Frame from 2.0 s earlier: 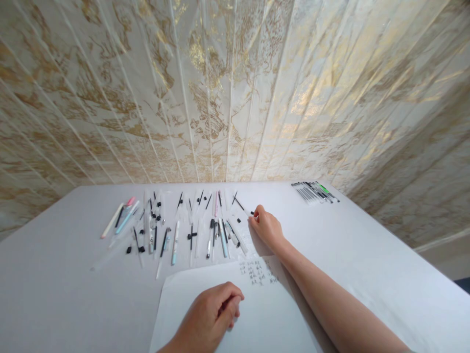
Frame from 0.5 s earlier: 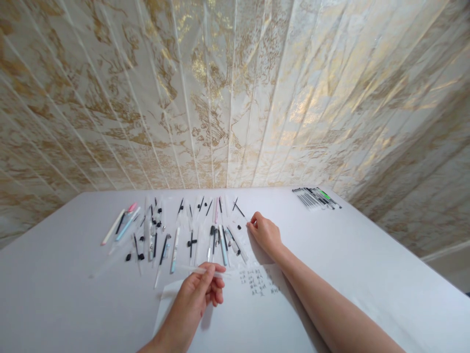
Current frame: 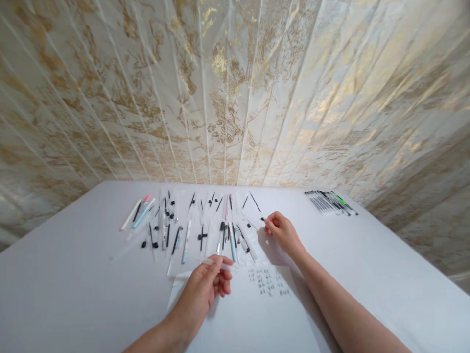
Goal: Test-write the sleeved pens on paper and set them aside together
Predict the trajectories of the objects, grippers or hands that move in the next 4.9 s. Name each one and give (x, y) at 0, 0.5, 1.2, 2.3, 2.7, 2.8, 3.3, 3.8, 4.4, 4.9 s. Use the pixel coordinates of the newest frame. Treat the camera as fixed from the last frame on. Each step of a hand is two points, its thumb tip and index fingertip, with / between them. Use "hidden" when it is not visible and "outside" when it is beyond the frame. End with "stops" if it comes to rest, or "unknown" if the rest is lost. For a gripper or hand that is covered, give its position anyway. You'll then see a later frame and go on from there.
clear pen barrel: (218, 263) (209, 261) (212, 264) (193, 235) (198, 237) (198, 237) (200, 240) (205, 247) (207, 256) (208, 257)
black ink refill: (257, 205) (239, 213) (247, 212) (242, 224) (238, 227) (237, 227) (235, 229) (217, 245) (207, 255) (207, 257)
left hand: (222, 255)/(231, 264) (216, 252)/(227, 256) (224, 256)/(231, 260) (198, 233)/(206, 228) (201, 234)/(209, 231) (201, 235)/(209, 231) (205, 235)/(214, 231) (214, 243)/(224, 241) (221, 251)/(232, 250) (222, 253)/(232, 252)
right hand: (264, 218)/(266, 224) (255, 225)/(251, 221) (269, 214)/(267, 211) (268, 216)/(266, 219) (263, 219)/(262, 222) (262, 220)/(260, 223) (261, 221)/(259, 224) (245, 243)/(239, 245) (237, 253)/(238, 256) (236, 256)/(240, 264)

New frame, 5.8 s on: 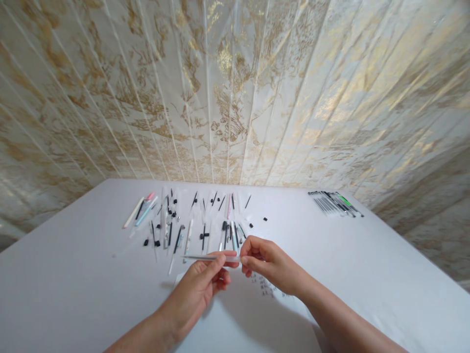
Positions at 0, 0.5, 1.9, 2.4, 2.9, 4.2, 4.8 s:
clear pen barrel: (211, 258) (211, 258) (219, 264) (219, 264) (219, 263) (213, 262) (209, 260)
black pen end cap: (265, 219) (265, 219) (265, 219) (265, 219) (265, 219) hidden (239, 255)
right hand: (239, 258)/(244, 263) (238, 260)/(244, 264) (250, 274)/(247, 272) (249, 273)/(246, 271) (249, 274)/(247, 272) (259, 233)/(252, 228) (239, 256)/(239, 253)

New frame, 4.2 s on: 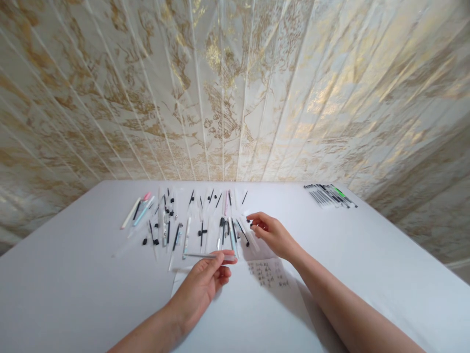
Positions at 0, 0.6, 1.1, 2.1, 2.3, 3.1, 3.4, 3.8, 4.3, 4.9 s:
right hand: (254, 227)/(248, 223) (235, 250)/(235, 247) (235, 254)/(235, 249) (236, 255)/(235, 255) (236, 255)/(235, 255) (235, 254)/(235, 257) (234, 252)/(237, 260) (234, 255)/(235, 255) (238, 253)/(239, 264) (235, 258)/(236, 261)

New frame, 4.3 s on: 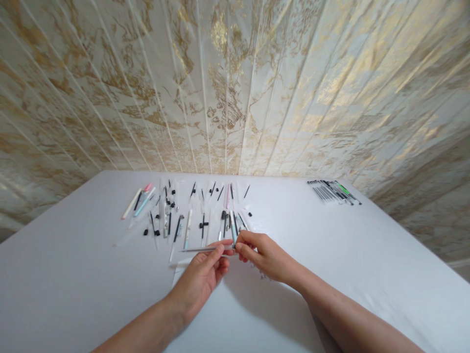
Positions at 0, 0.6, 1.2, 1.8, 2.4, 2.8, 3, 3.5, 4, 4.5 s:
clear pen barrel: (209, 249) (209, 249) (208, 249) (208, 249) (208, 250) (209, 250) (209, 249) (210, 250) (222, 256) (271, 209)
left hand: (224, 243)/(230, 241) (225, 243)/(231, 241) (225, 244)/(231, 243) (225, 244)/(231, 242) (225, 244)/(232, 242) (225, 245)/(231, 243) (225, 245)/(231, 243) (227, 245)/(233, 244) (233, 255)/(236, 274) (243, 267)/(244, 293)
right hand: (240, 246)/(241, 257) (237, 251)/(238, 253) (238, 248)/(241, 256) (238, 248)/(241, 257) (238, 246)/(241, 258) (236, 250)/(239, 256) (238, 250)/(239, 258) (236, 248)/(239, 262) (244, 240)/(231, 237) (266, 208)/(260, 208)

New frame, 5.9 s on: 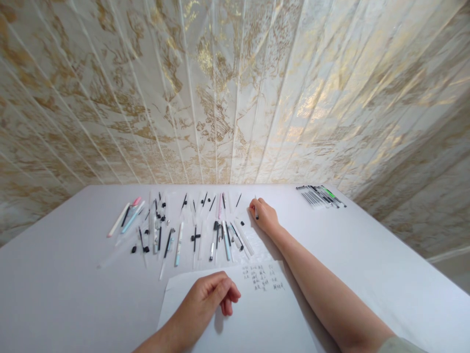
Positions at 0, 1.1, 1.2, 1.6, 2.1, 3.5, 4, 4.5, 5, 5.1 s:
clear pen barrel: (256, 208) (228, 251) (228, 251) (250, 211) (254, 212) (279, 276) (275, 284) stops
left hand: (234, 275)/(238, 300) (216, 257)/(217, 258) (217, 257)/(217, 258) (219, 259)/(215, 265) (219, 261)/(215, 266) (225, 308)/(223, 318) (224, 302)/(222, 313) stops
right hand: (252, 208)/(251, 209) (221, 256)/(217, 258) (221, 257)/(216, 259) (247, 214)/(239, 211) (248, 212)/(245, 211) (255, 269)/(258, 275) (250, 278)/(255, 288) (250, 281)/(253, 288) stops

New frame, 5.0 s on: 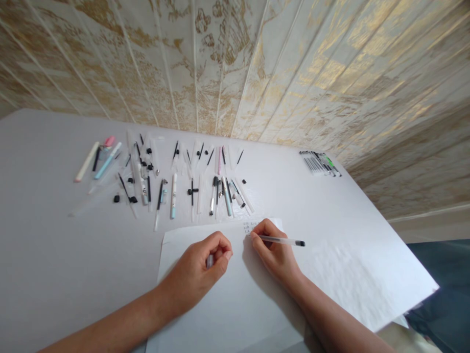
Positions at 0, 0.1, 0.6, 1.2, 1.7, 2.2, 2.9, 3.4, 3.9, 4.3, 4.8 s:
clear pen barrel: (279, 240) (280, 240) (282, 240) (280, 241) (281, 239) (280, 239) (290, 234) (293, 227) (271, 227) (279, 239) (267, 250)
left hand: (229, 253)/(228, 261) (228, 253)/(228, 261) (229, 252)/(227, 261) (229, 252)/(227, 261) (229, 253)/(227, 261) (229, 253)/(228, 260) (228, 254)/(226, 262) (226, 237)/(225, 240) (224, 232)/(222, 235) stops
right hand: (254, 235)/(256, 242) (254, 236)/(256, 242) (256, 234)/(258, 241) (255, 235)/(258, 242) (256, 233)/(259, 240) (256, 234)/(259, 241) (263, 227)/(266, 237) (274, 218)/(267, 222) (257, 222)/(252, 228) (263, 231)/(247, 224) (252, 246)/(237, 236)

